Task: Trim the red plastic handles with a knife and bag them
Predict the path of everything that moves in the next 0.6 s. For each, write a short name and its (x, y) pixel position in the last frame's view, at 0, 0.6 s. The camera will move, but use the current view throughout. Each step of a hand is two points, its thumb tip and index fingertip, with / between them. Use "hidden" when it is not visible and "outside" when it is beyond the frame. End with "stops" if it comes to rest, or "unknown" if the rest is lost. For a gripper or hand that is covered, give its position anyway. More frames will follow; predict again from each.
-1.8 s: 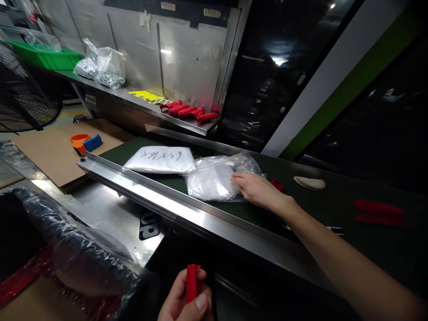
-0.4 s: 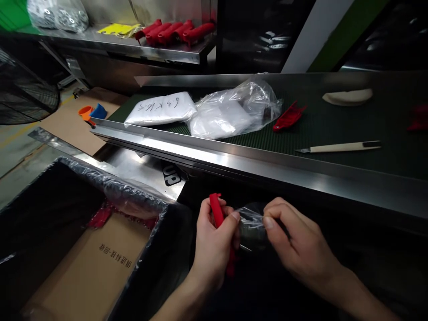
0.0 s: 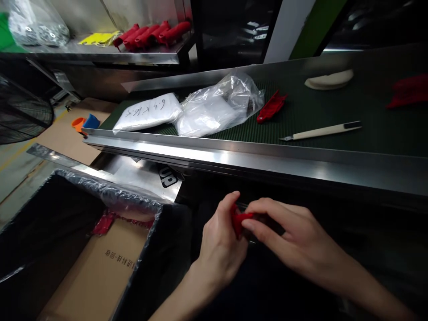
small clear plastic bag: (250, 234) (239, 220)
left hand: (241, 224)/(236, 194) (233, 203)/(225, 202)

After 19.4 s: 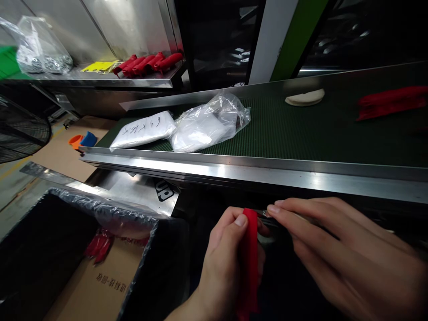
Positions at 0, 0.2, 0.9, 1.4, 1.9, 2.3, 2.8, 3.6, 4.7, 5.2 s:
red plastic handle: (249, 263) (251, 263) (248, 257) (239, 236) (240, 242) (247, 245) (262, 262) (253, 250) (252, 270) (240, 283)
craft knife with cream handle: (298, 218) (299, 219) (306, 243) (312, 239) (318, 235) (318, 223) (326, 201) (314, 228) (315, 230) (323, 220)
left hand: (240, 212)/(261, 230) (241, 213)/(262, 231) (237, 205)/(258, 221) (231, 189)/(253, 205) (250, 203)/(251, 206) (273, 229)/(259, 226) (289, 262)/(274, 251) (267, 238)/(270, 236) (249, 229)/(275, 239) (244, 238)/(282, 267)
right hand: (300, 232)/(271, 212) (303, 234)/(274, 214) (299, 252)/(269, 236) unknown

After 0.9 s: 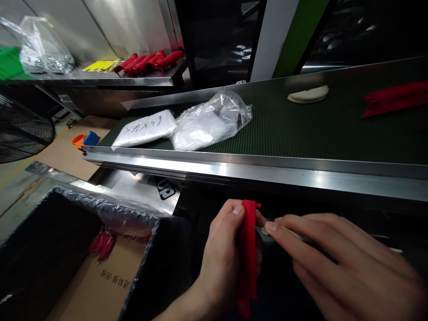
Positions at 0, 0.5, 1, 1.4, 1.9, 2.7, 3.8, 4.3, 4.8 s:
red plastic handle: (248, 255) (240, 234) (240, 240) (247, 243) (262, 259) (254, 248) (252, 267) (240, 280) (249, 281)
craft knife with cream handle: (308, 241) (313, 237) (319, 233) (320, 221) (329, 199) (316, 226) (317, 228) (325, 218) (332, 233)
left hand: (237, 203)/(258, 219) (232, 187)/(253, 203) (251, 201)/(252, 203) (273, 227)/(260, 223) (290, 260)/(275, 249) (268, 235)/(270, 234) (249, 226)/(276, 237) (245, 236)/(283, 265) (249, 238)/(281, 253)

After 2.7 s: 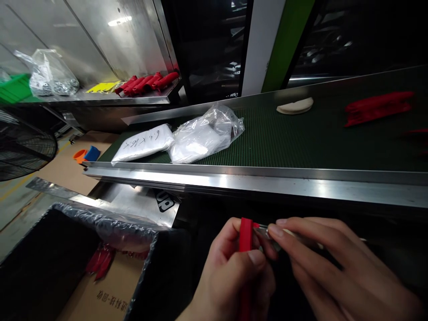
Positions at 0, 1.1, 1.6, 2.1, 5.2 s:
red plastic handle: (245, 263) (244, 283) (233, 297) (243, 298) (288, 115)
craft knife with cream handle: (304, 238) (305, 240) (313, 230) (320, 245) outside
left hand: (258, 250)/(262, 248) (242, 240)/(267, 251) (238, 250)/(275, 280) (243, 252)/(274, 267) (287, 124)/(286, 113)
right hand: (300, 254)/(272, 234) (305, 258)/(276, 238) (301, 254)/(268, 246) (308, 261)/(276, 245) outside

